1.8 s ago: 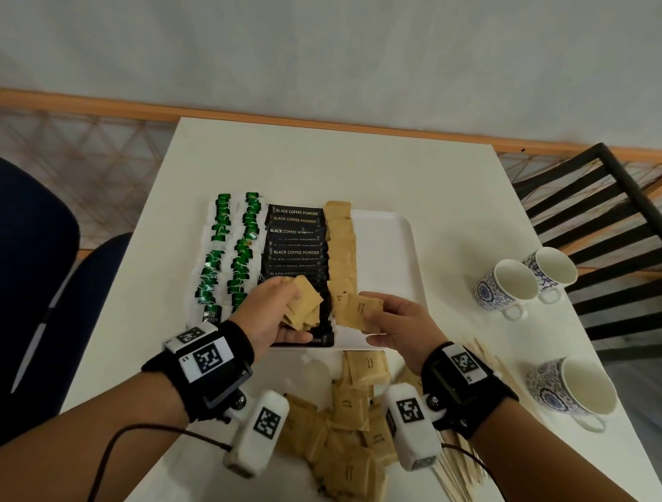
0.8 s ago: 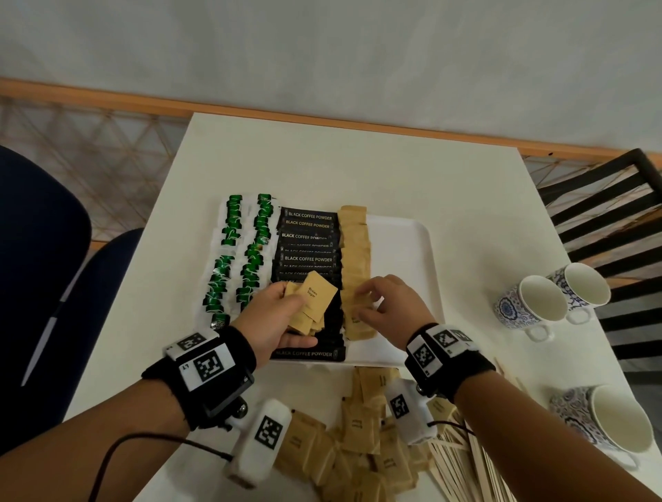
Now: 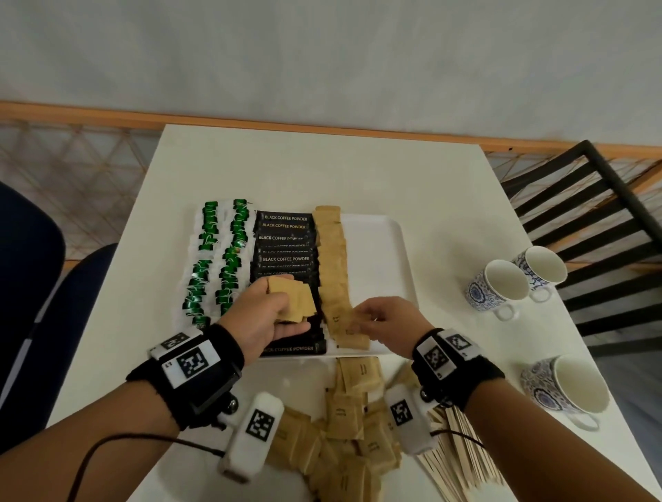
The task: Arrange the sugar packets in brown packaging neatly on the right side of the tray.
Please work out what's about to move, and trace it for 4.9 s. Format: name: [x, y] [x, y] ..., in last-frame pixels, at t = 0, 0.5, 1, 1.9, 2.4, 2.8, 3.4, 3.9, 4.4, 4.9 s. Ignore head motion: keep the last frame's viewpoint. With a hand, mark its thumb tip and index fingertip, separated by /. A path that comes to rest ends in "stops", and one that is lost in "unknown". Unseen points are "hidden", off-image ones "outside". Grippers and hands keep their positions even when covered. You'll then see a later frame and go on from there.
small stack of brown sugar packets: [291, 298] [294, 295] [322, 324] [298, 290] [306, 300] [307, 305] [285, 280] hidden hidden hidden
brown sugar packet: hidden [289, 287] [329, 301] [342, 313] [342, 326] hidden hidden hidden hidden hidden
brown sugar packet: hidden hidden hidden [304, 286] [314, 297] [334, 315] [348, 334] [341, 327] hidden hidden
brown sugar packet: hidden hidden hidden hidden hidden hidden hidden [308, 286] [337, 308] [345, 332]
left hand: [290, 304]/[300, 281] [296, 302]/[299, 282] [331, 318]/[328, 303] [296, 294]/[296, 273] [305, 303]/[304, 281] [326, 314]/[323, 289] [283, 283]/[295, 263] [292, 287]/[300, 271] [334, 303]/[333, 288] [304, 296]/[310, 285]
right hand: [352, 321]/[351, 315] [337, 317]/[338, 303] [330, 302]/[331, 294] [348, 309]/[344, 302] [345, 305]/[344, 300] [337, 314]/[330, 299] [357, 332]/[353, 323] [347, 325]/[343, 308] [342, 313]/[335, 308] [352, 330]/[354, 324]

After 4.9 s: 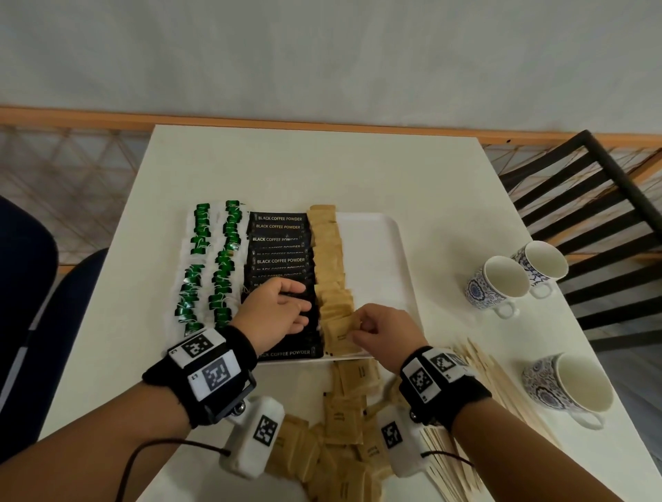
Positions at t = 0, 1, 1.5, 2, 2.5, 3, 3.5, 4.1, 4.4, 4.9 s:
loose pile of brown sugar packets: [337, 435] [337, 435] [337, 435] [337, 435] [337, 435] [363, 430] [352, 409] [340, 410] [328, 401] [334, 396]
left hand: [299, 300]/[305, 288] [306, 296]/[306, 278] [308, 282]/[307, 265] [311, 261]/[309, 243] [308, 343]/[315, 329] outside/[377, 436] outside/[393, 442] [322, 434]/[323, 423] [284, 433]/[281, 393] [333, 461]/[305, 394]
right hand: [349, 332]/[351, 326] [350, 316]/[355, 275] [361, 297]/[355, 261] [355, 274]/[347, 241] [395, 349]/[377, 333] [404, 403]/[412, 363] [402, 408]/[407, 369] [421, 383]/[418, 375] [378, 422]/[370, 396] [368, 460]/[372, 402]

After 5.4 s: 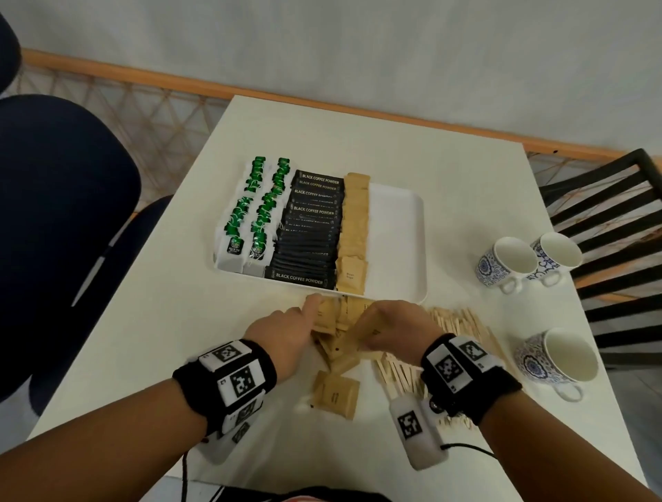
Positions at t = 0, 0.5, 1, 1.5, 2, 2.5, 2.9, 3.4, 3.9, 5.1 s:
loose pile of brown sugar packets: [339, 342] [339, 361] stops
fanned bunch of brown sugar packets: hidden [329, 295] [332, 263] [339, 245] [334, 236] [338, 229] [336, 206] [338, 203] [343, 204] [340, 209]
brown sugar packet: hidden hidden hidden hidden [354, 179] [374, 169] [381, 169] [377, 170] [378, 172] [377, 145]
left hand: [289, 339]/[317, 292] [311, 288]/[327, 260] [334, 257]/[334, 245] [345, 241]/[342, 225] [341, 232]/[341, 224] [348, 222]/[348, 222] [335, 208]/[341, 198] [340, 202]/[341, 192] [345, 204]/[346, 191] [344, 204]/[345, 198]
right hand: [361, 344]/[361, 327] [348, 293]/[352, 280] [354, 249]/[346, 243] [362, 233]/[361, 231] [367, 231]/[359, 200] [377, 212]/[378, 210] [391, 190]/[388, 194] [384, 185]/[390, 196] [389, 186]/[394, 194] [396, 180]/[392, 178]

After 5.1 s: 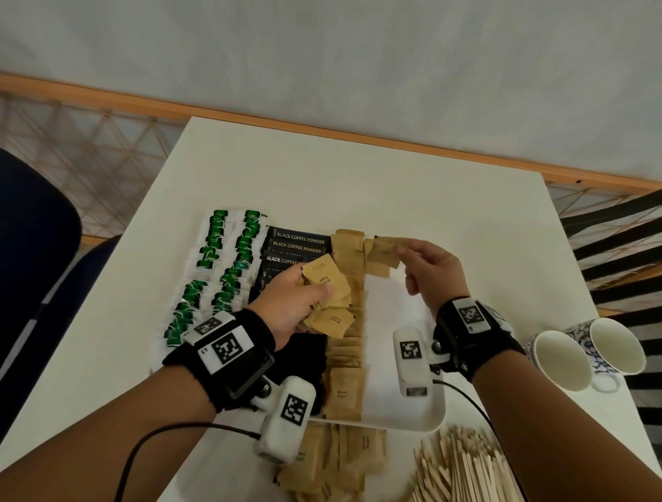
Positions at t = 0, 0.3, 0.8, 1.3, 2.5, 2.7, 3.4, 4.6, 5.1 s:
fanned bunch of brown sugar packets: [327, 295] [335, 298] [330, 297] [329, 295] [329, 307] [339, 317] [349, 315] [337, 303] [337, 297]
brown sugar packet: [387, 250] [356, 275] [385, 269] [378, 267] hidden hidden hidden hidden hidden
brown sugar packet: hidden hidden hidden hidden [386, 272] [373, 268] [355, 280] [379, 275] [379, 279]
left hand: [332, 290]/[332, 278] [338, 278]/[344, 271] [322, 288]/[330, 281] [319, 285]/[333, 276] [327, 298]/[336, 273] [333, 300]/[353, 288] [353, 296]/[360, 293] [335, 296]/[341, 278] [336, 297]/[337, 261]
right hand: [400, 249]/[395, 246] [372, 284]/[363, 277] [392, 268]/[404, 254] [381, 262]/[393, 251] [398, 273]/[398, 263] [387, 276]/[383, 265] [372, 278]/[372, 258] [366, 282]/[385, 255] [376, 275]/[392, 247]

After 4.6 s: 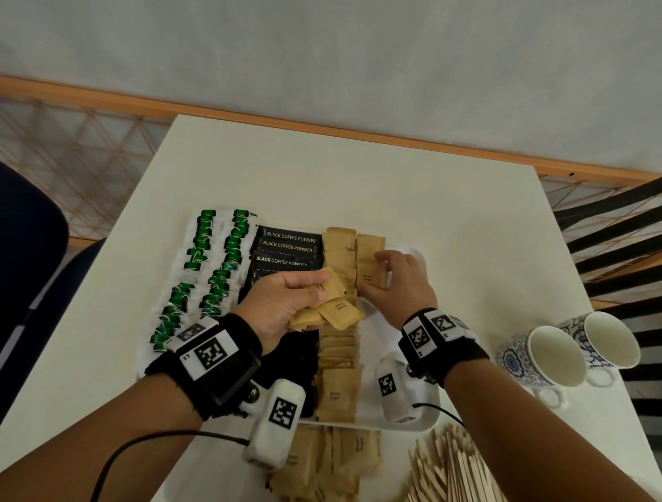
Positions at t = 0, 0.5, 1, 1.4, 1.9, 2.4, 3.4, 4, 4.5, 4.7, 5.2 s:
fanned bunch of brown sugar packets: [328, 303] [328, 297] [334, 316] [326, 308] [323, 307] [326, 305] [326, 320] [320, 300] [323, 297] [326, 298] [325, 317]
brown sugar packet: hidden [327, 281] [342, 289] [390, 278] [376, 290] [373, 285] [374, 298] hidden hidden hidden hidden
brown sugar packet: hidden hidden hidden hidden hidden [340, 309] [382, 278] [373, 303] stops
brown sugar packet: hidden hidden hidden hidden hidden hidden hidden hidden hidden [336, 294] [349, 295]
left hand: [326, 296]/[332, 277] [327, 297]/[327, 260] [337, 309]/[324, 257] [326, 304]/[320, 265] [320, 299]/[318, 269] [323, 298]/[321, 267] [332, 310]/[341, 279] [325, 300]/[324, 268] [325, 297]/[327, 270] [327, 295]/[326, 271] [342, 296]/[355, 279]
right hand: [359, 280]/[377, 252] [368, 273]/[384, 245] [352, 291]/[358, 284] [400, 272]/[395, 274] [389, 280]/[390, 285] [386, 276]/[390, 273] [396, 281]/[379, 266] [370, 296]/[381, 271] [365, 291]/[380, 265] [387, 283]/[383, 260] [371, 290]/[358, 281]

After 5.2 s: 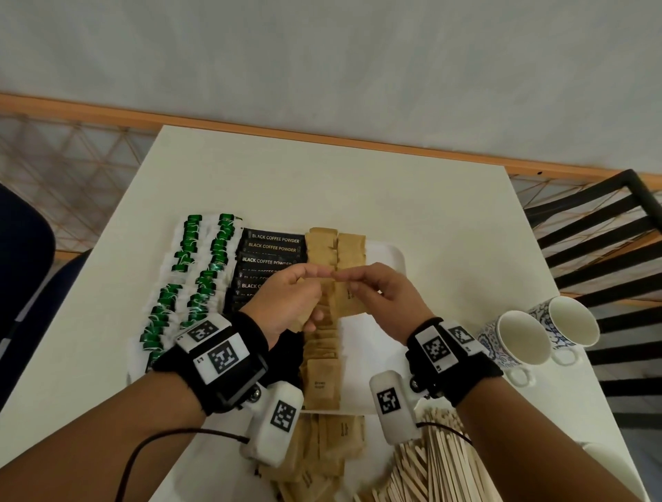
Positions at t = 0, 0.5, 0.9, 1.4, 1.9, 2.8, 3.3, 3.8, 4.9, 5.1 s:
fanned bunch of brown sugar packets: [307, 311] [302, 301] [307, 283] hidden hidden hidden hidden hidden hidden hidden
brown sugar packet: [329, 288] [368, 280] [353, 305] [352, 304] hidden hidden hidden hidden hidden hidden
brown sugar packet: hidden hidden hidden [320, 279] [335, 310] [360, 296] [355, 317] stops
left hand: [323, 289]/[335, 273] [304, 299]/[316, 270] [309, 284]/[308, 262] [308, 283]/[310, 263] [333, 290]/[329, 272] [318, 298]/[333, 285] [328, 299]/[334, 284] [308, 291]/[315, 275] outside/[299, 446] outside/[301, 461]
right hand: [351, 283]/[337, 275] [371, 279]/[368, 271] [354, 299]/[360, 278] [363, 275]/[368, 259] [347, 302]/[349, 299] [373, 291]/[365, 292] [360, 311]/[365, 287] [357, 314]/[368, 281] outside outside

